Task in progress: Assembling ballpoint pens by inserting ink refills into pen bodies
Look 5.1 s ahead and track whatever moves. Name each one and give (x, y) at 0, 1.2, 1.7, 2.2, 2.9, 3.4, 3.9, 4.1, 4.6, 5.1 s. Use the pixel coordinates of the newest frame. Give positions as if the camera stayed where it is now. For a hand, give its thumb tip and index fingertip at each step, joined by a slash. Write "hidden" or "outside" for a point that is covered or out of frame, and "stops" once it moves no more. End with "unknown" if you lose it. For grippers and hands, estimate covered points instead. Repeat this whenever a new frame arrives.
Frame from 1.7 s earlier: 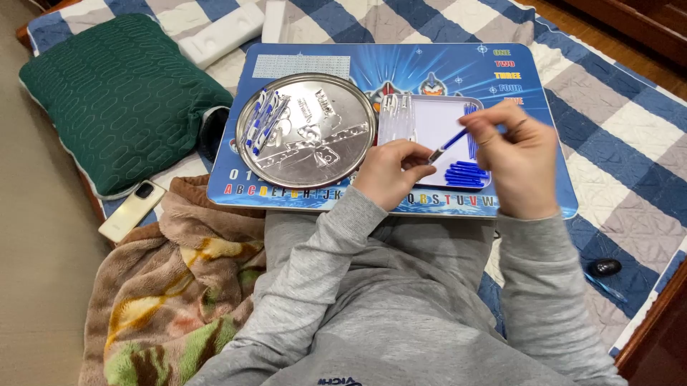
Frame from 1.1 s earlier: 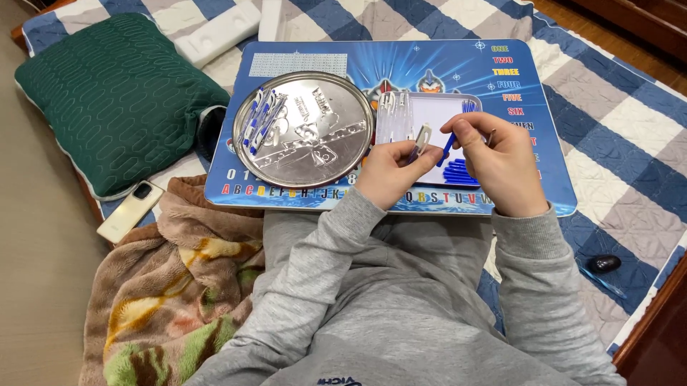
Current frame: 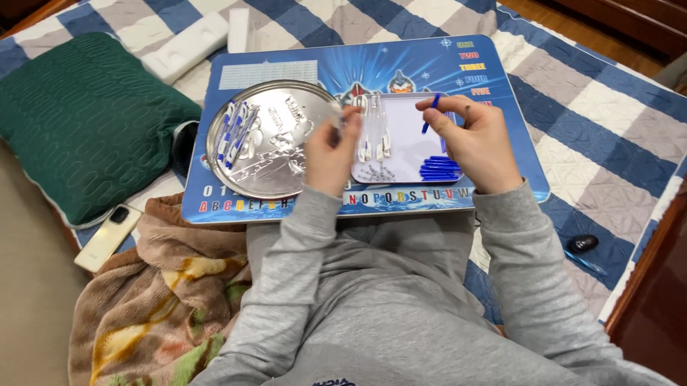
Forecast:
clear pen barrel with white clip: (337, 122) (288, 110) (302, 114) (310, 116) (339, 121) (406, 131) (397, 64) (416, 29) (374, 126) (377, 134)
blue pen plunger: (430, 113) (416, 141) (427, 152) (439, 164) (442, 158) (442, 158) (442, 158) (442, 158) hidden hidden
thin blue ink refill: hidden hidden hidden hidden hidden (400, 132) (387, 126) (384, 114) (332, 112) (356, 125)
left hand: (360, 123)/(362, 111) (287, 111)/(315, 111) (300, 117)/(317, 116) (307, 121)/(323, 121) (345, 126)/(345, 118) (367, 146)/(369, 140) (386, 156)/(390, 157) (380, 157)/(385, 157) (337, 154)/(342, 155) (353, 162)/(358, 163)
right hand: (430, 112)/(425, 109) (414, 143)/(417, 126) (440, 137)/(444, 127) (442, 169)/(437, 164) (437, 133)/(437, 136) (419, 131)/(417, 121) (402, 65)/(393, 64) (440, 4)/(442, 29) (375, 109)/(369, 110) (370, 93)/(357, 97)

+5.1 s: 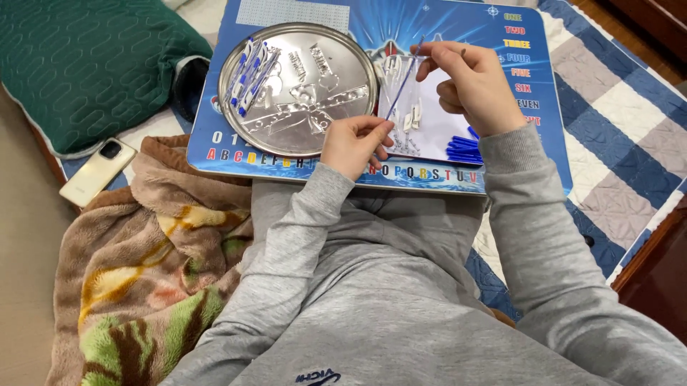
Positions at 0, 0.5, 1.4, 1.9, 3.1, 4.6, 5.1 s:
thin blue ink refill: (403, 85) (407, 85) (473, 105) (453, 103) hidden hidden hidden
thin metal pick tool: hidden hidden hidden hidden (448, 100) (456, 83) (454, 108)
clear pen barrel with white clip: hidden hidden hidden hidden hidden (405, 79) (409, 93)
blue pen plunger: hidden hidden hidden hidden hidden (359, 53) (386, 64)
left hand: (390, 126)/(394, 129) (394, 125)/(393, 127) (400, 125)/(399, 125) (394, 125)/(392, 126) (309, 108)/(280, 93) (392, 63)/(383, 61) (411, 80)/(402, 79)
right hand: (433, 48)/(412, 51) (435, 132)/(438, 132) (473, 97)/(479, 110) (458, 102)/(475, 107) (454, 87)/(437, 111) (463, 84)/(439, 72) (441, 99)/(423, 85)

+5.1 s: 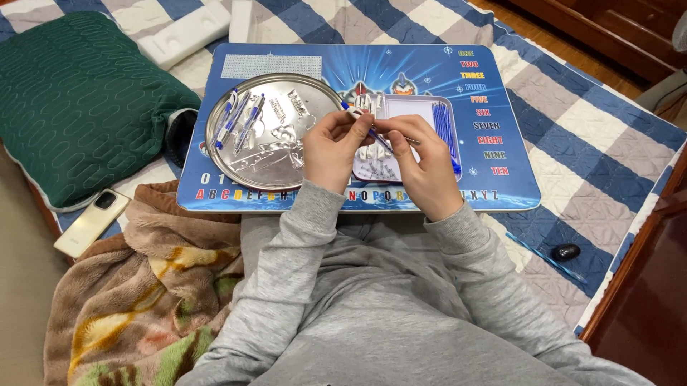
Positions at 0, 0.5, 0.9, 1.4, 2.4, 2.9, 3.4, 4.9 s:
thin metal pick tool: (406, 137) (416, 139) (436, 120) (440, 140) hidden hidden hidden hidden
clear pen barrel with white clip: (368, 128) (374, 143) (379, 156) (392, 148) (390, 141) (393, 144) (393, 143) (400, 136)
blue pen plunger: (345, 105) (356, 101) (378, 120) (407, 137) (449, 156) (445, 156) (438, 162) hidden
left hand: (370, 116)/(364, 116) (374, 117)/(367, 114) (390, 136)/(381, 134) (408, 151)/(391, 142) (402, 144)/(393, 142) (403, 147)/(395, 145) (402, 148)/(394, 145) (370, 132)/(371, 128)
right hand: (393, 130)/(377, 120) (402, 130)/(378, 127) (429, 121)/(407, 113) (409, 129)/(409, 122) (447, 153)/(442, 147) (446, 140)/(446, 134) (435, 163)/(433, 156) (415, 141)/(412, 129)

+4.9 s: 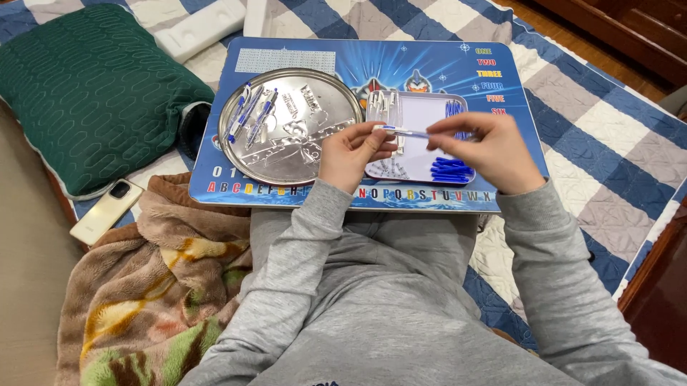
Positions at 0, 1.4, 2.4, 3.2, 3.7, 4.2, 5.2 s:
clear pen barrel with white clip: (413, 134) (421, 92) (418, 98) (440, 103) (449, 101) (428, 112) (390, 124)
thin blue ink refill: (408, 133) (385, 100) (408, 119) (443, 134) (452, 135) hidden hidden
left hand: (382, 130)/(384, 126) (389, 140)/(391, 144) (404, 150)/(405, 156) (396, 144)/(406, 150) (395, 143)/(407, 155) (393, 143)/(406, 153) (366, 131)/(381, 135)
right hand: (429, 139)/(426, 127) (406, 114)/(407, 111) (402, 115)/(399, 119) (441, 125)/(442, 122) (446, 124)/(448, 122) (415, 130)/(422, 108) (385, 120)/(388, 103)

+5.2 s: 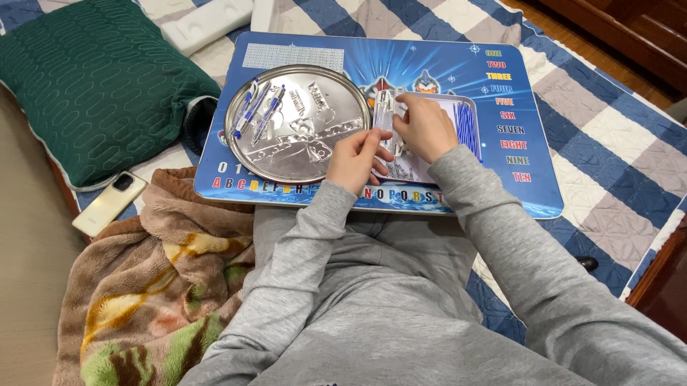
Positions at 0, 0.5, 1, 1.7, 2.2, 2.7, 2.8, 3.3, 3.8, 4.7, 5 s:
thin metal pick tool: hidden hidden hidden hidden (414, 116) (422, 110) (425, 106) (445, 94) (467, 80) (445, 97) (431, 116)
clear pen barrel with white clip: (398, 123) (413, 132) (413, 132) hidden hidden hidden hidden hidden hidden hidden hidden
clear pen barrel with white clip: (268, 115) (268, 115) (282, 112) (400, 123) (392, 125) (384, 120) (388, 122) (395, 132) (411, 125) (399, 114) (393, 121)
blue pen plunger: (281, 92) (281, 92) (295, 97) (413, 99) (368, 85) (369, 75) (372, 76) (398, 93) (417, 107) (404, 91) (379, 79)
left hand: (375, 129)/(390, 134) (282, 122)/(260, 107) (270, 128)/(263, 127) (389, 124)/(400, 118) (380, 114)/(386, 109) (377, 106)/(376, 99) (377, 108)/(378, 101) (397, 124)/(395, 115) (409, 131)/(400, 120) (392, 116)/(391, 119) (389, 107)/(387, 96)
right hand: (394, 118)/(397, 102) (406, 107)/(409, 103) (418, 100)/(414, 97) (394, 99)/(396, 118) (399, 107)/(383, 109) (408, 102)/(387, 104) (411, 98)/(390, 102) (423, 86)/(403, 91) (425, 76)/(422, 78) (441, 84)/(413, 81) (411, 105)/(395, 98)

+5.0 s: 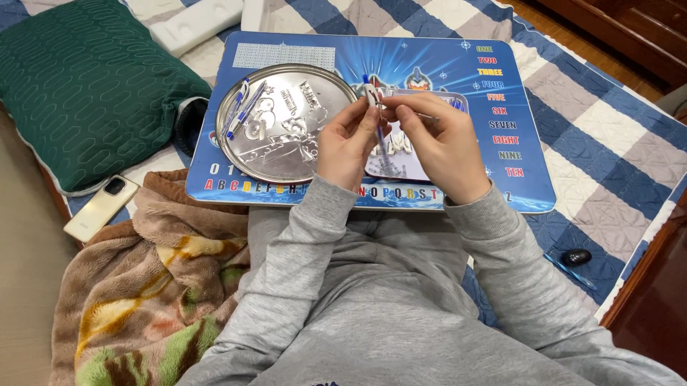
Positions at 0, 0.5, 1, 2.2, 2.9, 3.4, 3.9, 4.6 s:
clear pen barrel with white clip: (378, 122) (377, 124) (387, 133) (393, 142) (387, 141) (386, 140) (391, 140) (415, 118)
blue pen plunger: (366, 79) (352, 88) (381, 102) (471, 157) (460, 157) (448, 161) hidden hidden
left hand: (379, 106)/(377, 95) (374, 111)/(365, 97) (394, 128)/(385, 113) (398, 127)/(393, 111) (393, 125)/(388, 110) (393, 125)/(388, 111) (395, 129)/(388, 101) (378, 121)/(378, 108)
right hand: (401, 104)/(384, 97) (395, 109)/(377, 108) (427, 86)/(405, 78) (489, 153)/(486, 142) (470, 149)/(469, 138) (449, 162)/(447, 157) (447, 154)/(448, 148) (427, 137)/(426, 120)

